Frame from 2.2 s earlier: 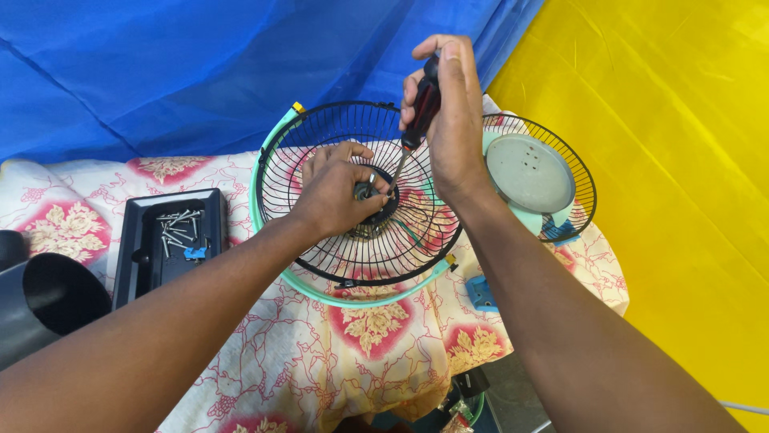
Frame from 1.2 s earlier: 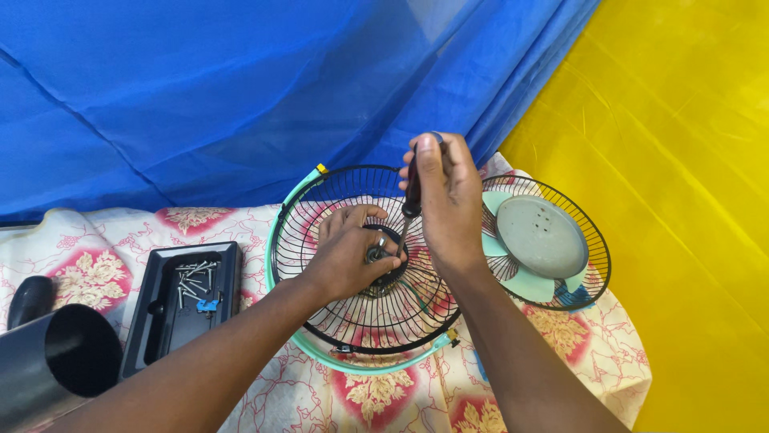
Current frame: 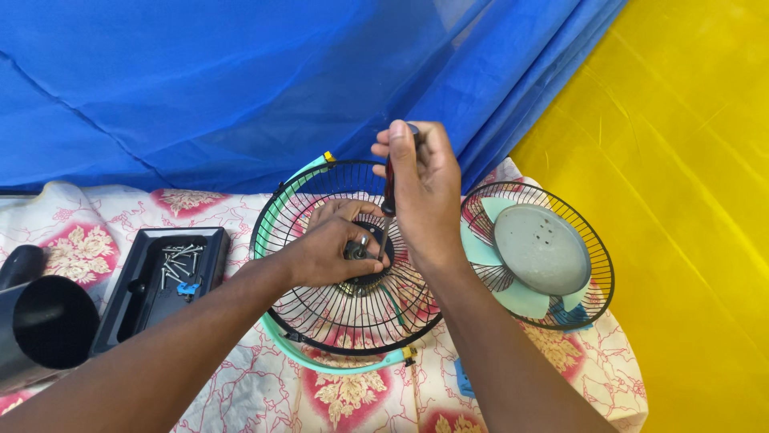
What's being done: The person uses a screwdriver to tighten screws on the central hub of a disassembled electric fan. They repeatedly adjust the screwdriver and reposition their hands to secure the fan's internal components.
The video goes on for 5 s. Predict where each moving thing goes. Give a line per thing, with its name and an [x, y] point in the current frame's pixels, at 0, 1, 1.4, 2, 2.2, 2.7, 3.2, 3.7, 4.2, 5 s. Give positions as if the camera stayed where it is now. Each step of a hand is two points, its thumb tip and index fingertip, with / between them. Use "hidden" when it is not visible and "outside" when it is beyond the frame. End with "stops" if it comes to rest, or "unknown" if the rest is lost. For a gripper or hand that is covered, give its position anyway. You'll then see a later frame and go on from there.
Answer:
right hand: [399, 129]/[391, 133] [398, 130]/[376, 135] [425, 132]/[394, 140] [417, 136]/[381, 138] [395, 130]/[391, 137] [399, 125]/[376, 137] [410, 127]/[378, 133] [416, 127]/[371, 137] [404, 128]/[397, 138] [374, 123]/[404, 132]

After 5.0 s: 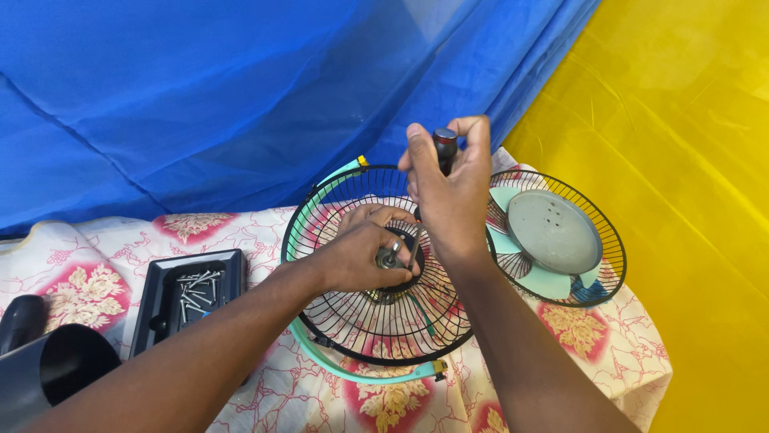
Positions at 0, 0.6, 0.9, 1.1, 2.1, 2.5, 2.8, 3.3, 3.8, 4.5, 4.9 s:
screwdriver with black and red handle: [429, 198] [422, 201] [424, 200] [416, 202] [423, 203] [422, 203] [432, 202] [435, 205] [419, 204] [412, 205] [435, 205]
right hand: [412, 126]/[439, 132] [407, 130]/[432, 137] [457, 130]/[416, 128] [429, 128]/[415, 134] [444, 120]/[418, 131] [427, 126]/[425, 134] [424, 126]/[432, 132] [433, 136]/[449, 148] [435, 129]/[403, 143] [429, 125]/[394, 145] [434, 126]/[458, 141]

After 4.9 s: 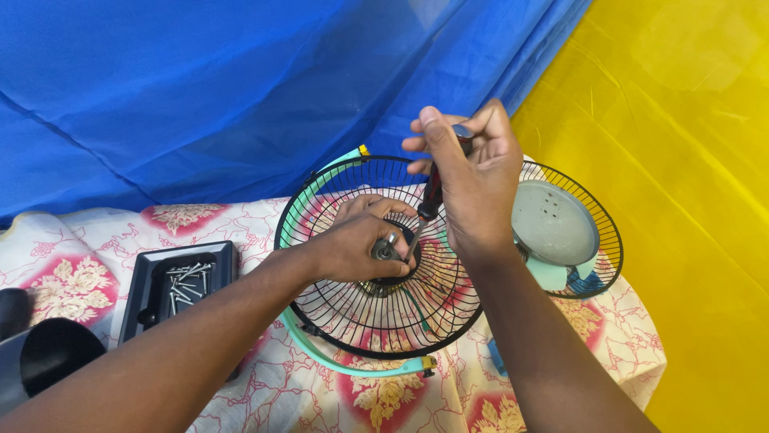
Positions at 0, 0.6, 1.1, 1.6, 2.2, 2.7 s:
screwdriver with black and red handle: [433, 197] [427, 197] [427, 200] [433, 198] [414, 192] [429, 200]
right hand: [432, 114]/[457, 130] [444, 106]/[422, 134] [466, 115]/[415, 138] [427, 116]/[427, 150] [430, 127]/[407, 158] [453, 130]/[418, 132]

